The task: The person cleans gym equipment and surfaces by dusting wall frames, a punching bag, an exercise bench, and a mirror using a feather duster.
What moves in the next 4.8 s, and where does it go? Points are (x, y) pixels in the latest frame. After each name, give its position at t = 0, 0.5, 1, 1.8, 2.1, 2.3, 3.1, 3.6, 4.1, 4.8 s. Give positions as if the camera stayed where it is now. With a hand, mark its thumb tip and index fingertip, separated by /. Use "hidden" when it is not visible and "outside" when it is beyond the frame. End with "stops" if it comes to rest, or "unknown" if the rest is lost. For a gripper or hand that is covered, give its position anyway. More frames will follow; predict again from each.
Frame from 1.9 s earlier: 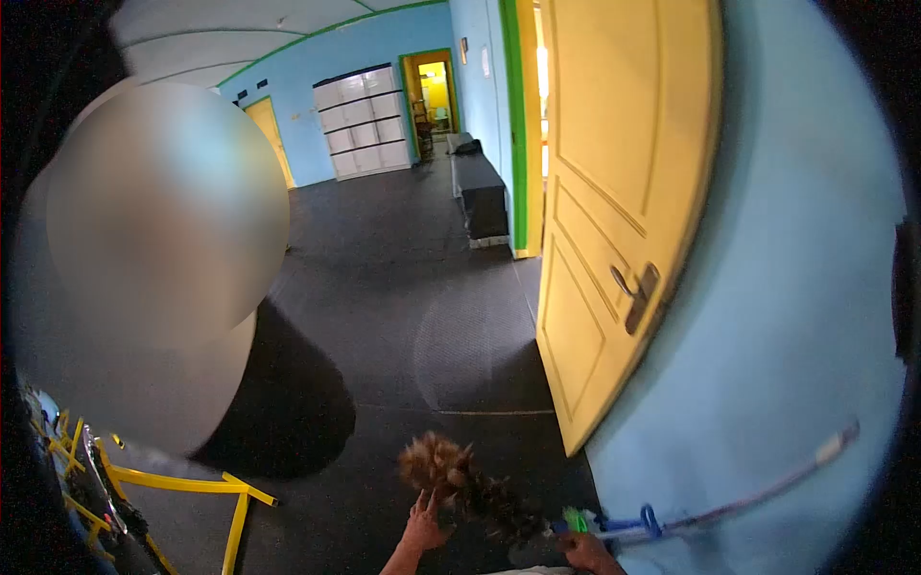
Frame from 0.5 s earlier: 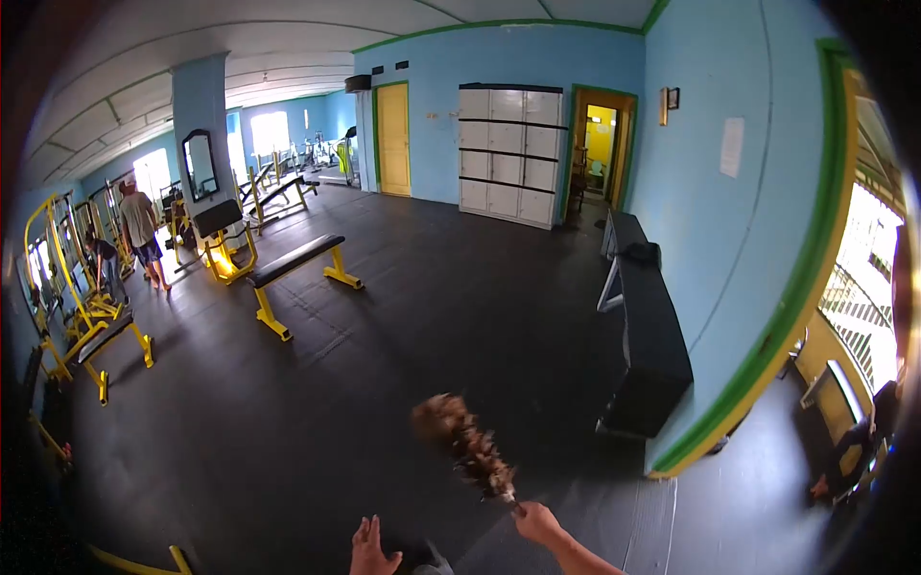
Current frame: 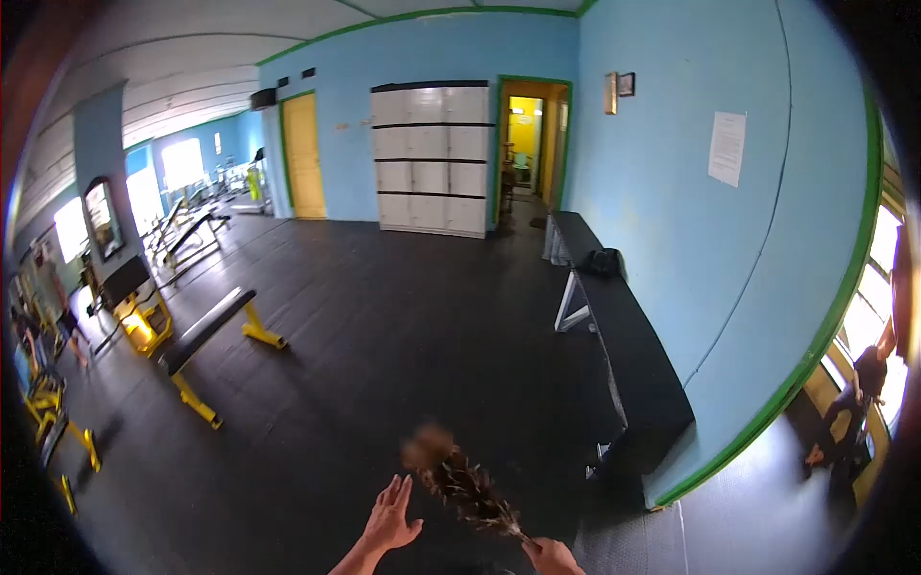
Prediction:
brown feather duster: (463, 487) (449, 330) (497, 253) (529, 217) (575, 179) (597, 157) (607, 98) (605, 88) stops
left hand: (423, 524)/(405, 481) (451, 372)/(443, 341) (473, 289)/(474, 272) (494, 240)/(490, 228) (519, 206)/(519, 196) (540, 192)/(543, 182) (605, 131)/(603, 122) (615, 121)/(612, 113) stops
right hand: (523, 551)/(525, 553) (515, 376)/(517, 388) (520, 291)/(520, 296) (546, 238)/(548, 245) (570, 203)/(570, 209) (587, 188)/(589, 188) (611, 130)/(613, 125) (612, 104)/(615, 101) (613, 104)/(616, 103) (611, 99)/(612, 96)

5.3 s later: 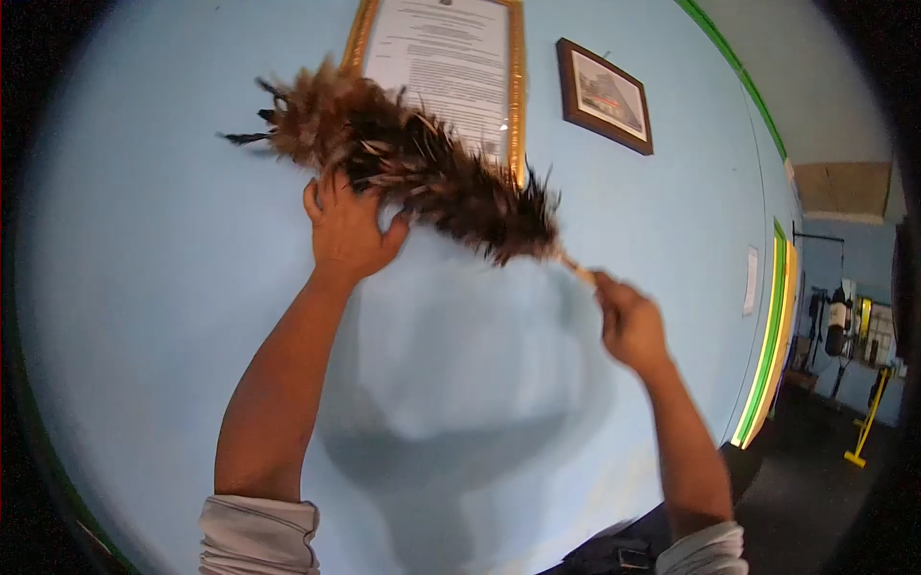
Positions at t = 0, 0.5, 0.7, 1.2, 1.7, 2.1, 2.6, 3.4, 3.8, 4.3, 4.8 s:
brown feather duster: (424, 175) (422, 294) (601, 284) (566, 95) (540, 302) (625, 124) (621, 220) (657, 220) (663, 166) (655, 142) (681, 115)
left hand: (398, 218)/(382, 186) (357, 177)/(332, 127) (399, 201)/(381, 132) (448, 207)/(438, 149) (448, 211)/(437, 150) (507, 227)/(504, 164) (538, 250)/(545, 191) (535, 252)/(551, 198) (610, 193)/(621, 141) (603, 172)/(601, 126) (601, 170)/(595, 124)
right hand: (608, 299)/(599, 272) (514, 453)/(517, 429) (581, 442)/(581, 426) (592, 239)/(592, 225) (567, 458)/(570, 440) (684, 279)/(686, 258) (670, 375)/(675, 353) (676, 353)/(677, 341) (687, 300)/(689, 281) (683, 259)/(684, 237) (714, 200)/(710, 185)

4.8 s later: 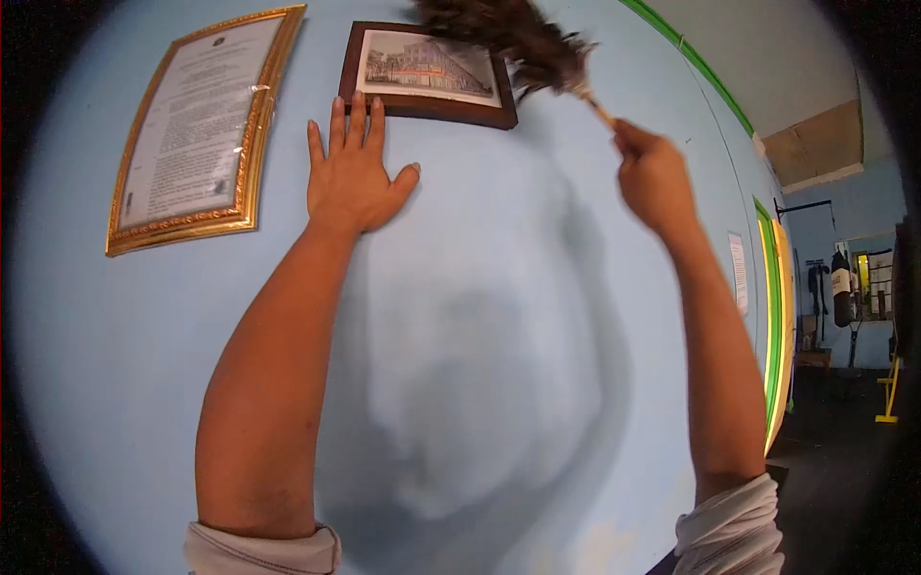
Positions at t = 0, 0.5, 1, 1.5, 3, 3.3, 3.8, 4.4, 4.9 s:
brown feather duster: (511, 32) (624, 118) (641, 204) (600, 395) hidden hidden hidden hidden (877, 355)
right hand: (625, 153)/(614, 131) (736, 269)/(730, 256) (706, 384)/(700, 369) (662, 556)/(649, 541) unknown

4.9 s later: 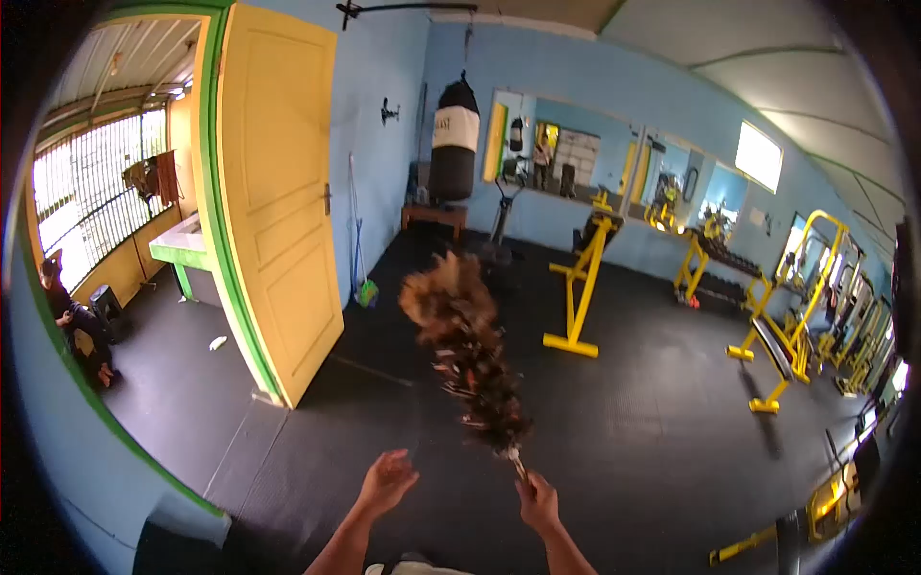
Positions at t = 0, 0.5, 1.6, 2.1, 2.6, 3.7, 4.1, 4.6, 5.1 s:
brown feather duster: (472, 362) (498, 286) (455, 150) (455, 124) (447, 187) (451, 221) (452, 124) (437, 160) (455, 223)
left hand: (414, 476)/(403, 455) (444, 336)/(438, 325) (460, 194)/(453, 184) (457, 180)/(451, 170) (447, 173)/(443, 166) (477, 178)/(470, 172) (486, 170)/(481, 163) (496, 172)/(493, 168) (501, 173)/(500, 170)
right hand: (521, 483)/(520, 476) (524, 354)/(524, 353) (504, 163)/(499, 158) (492, 123)/(489, 122) (500, 174)/(495, 172) (491, 223)/(488, 222) (481, 169)/(480, 166) (474, 186)/(472, 185) (470, 216)/(464, 216)

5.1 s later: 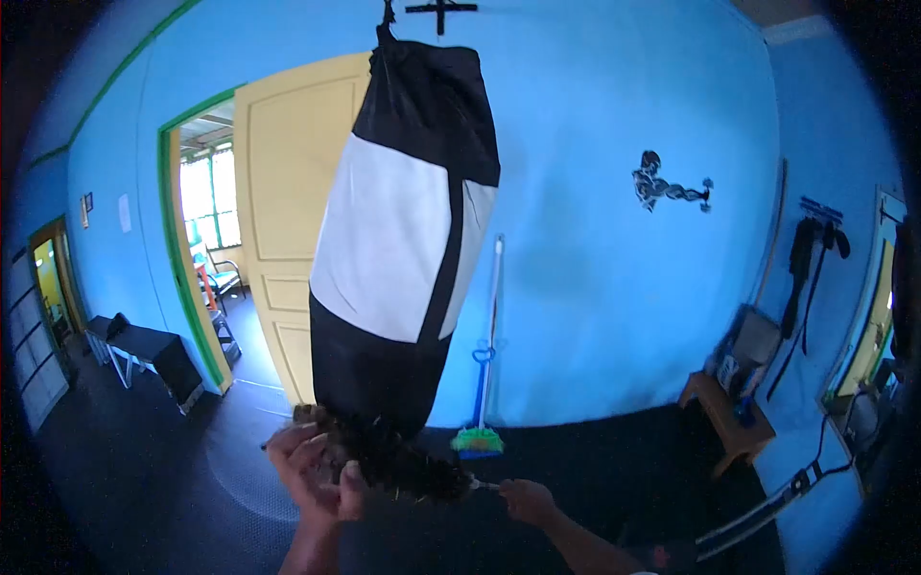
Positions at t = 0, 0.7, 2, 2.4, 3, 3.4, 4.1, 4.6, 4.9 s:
brown feather duster: (389, 460) (470, 410) (481, 373) (451, 361) (429, 425) (544, 276) (440, 180) (516, 52) (495, 15)
black and white punching bag: (399, 244) (399, 244) (421, 237) (420, 259) (429, 259) (439, 239) (433, 246) (459, 225) (408, 231)
left hand: (350, 467)/(320, 441) (394, 415)/(375, 393) (443, 370)/(414, 343) (442, 382)/(417, 360) (440, 391)/(396, 378) (473, 356)/(431, 334) (459, 351)/(431, 320) (499, 241)/(512, 175) (529, 84)/(516, 48)
right hand: (510, 494)/(500, 482) (488, 495)/(483, 489) (546, 437)/(540, 430) (484, 474)/(472, 476) (530, 415)/(528, 410) (588, 355)/(585, 356) (533, 291)/(530, 288) (532, 149)/(526, 153) (513, 90)/(507, 88)

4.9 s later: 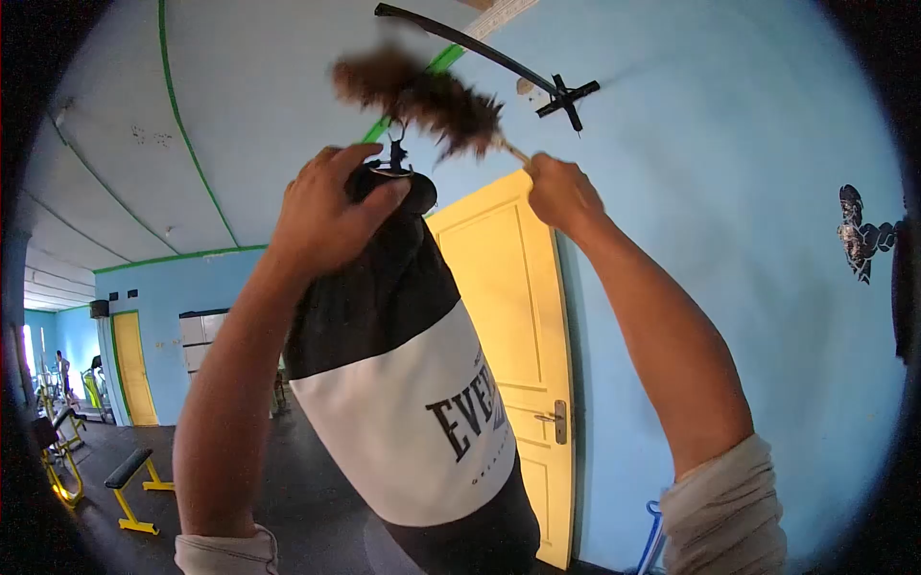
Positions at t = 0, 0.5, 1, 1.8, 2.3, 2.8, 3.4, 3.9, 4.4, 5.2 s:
brown feather duster: (429, 103) (416, 56) (520, 100) (485, 425) (469, 433) (525, 423) (464, 561) (473, 497) outside outside
black and white punching bag: (406, 395) (388, 379) (379, 386) (394, 420) (417, 425) (416, 411) (440, 430) (430, 453) stops
left hand: (397, 195)/(372, 155) (418, 196)/(398, 162) (451, 211)/(432, 171) (468, 454)/(464, 401) (511, 484)/(488, 450) (514, 513)/(455, 491) outside outside outside unknown
right hand: (533, 180)/(532, 180) (466, 121)/(467, 118) (497, 144)/(496, 145) (544, 505)/(537, 493) (560, 508)/(551, 502) (569, 533)/(566, 522) (596, 560)/(593, 561) (587, 533)/(581, 535) outside outside

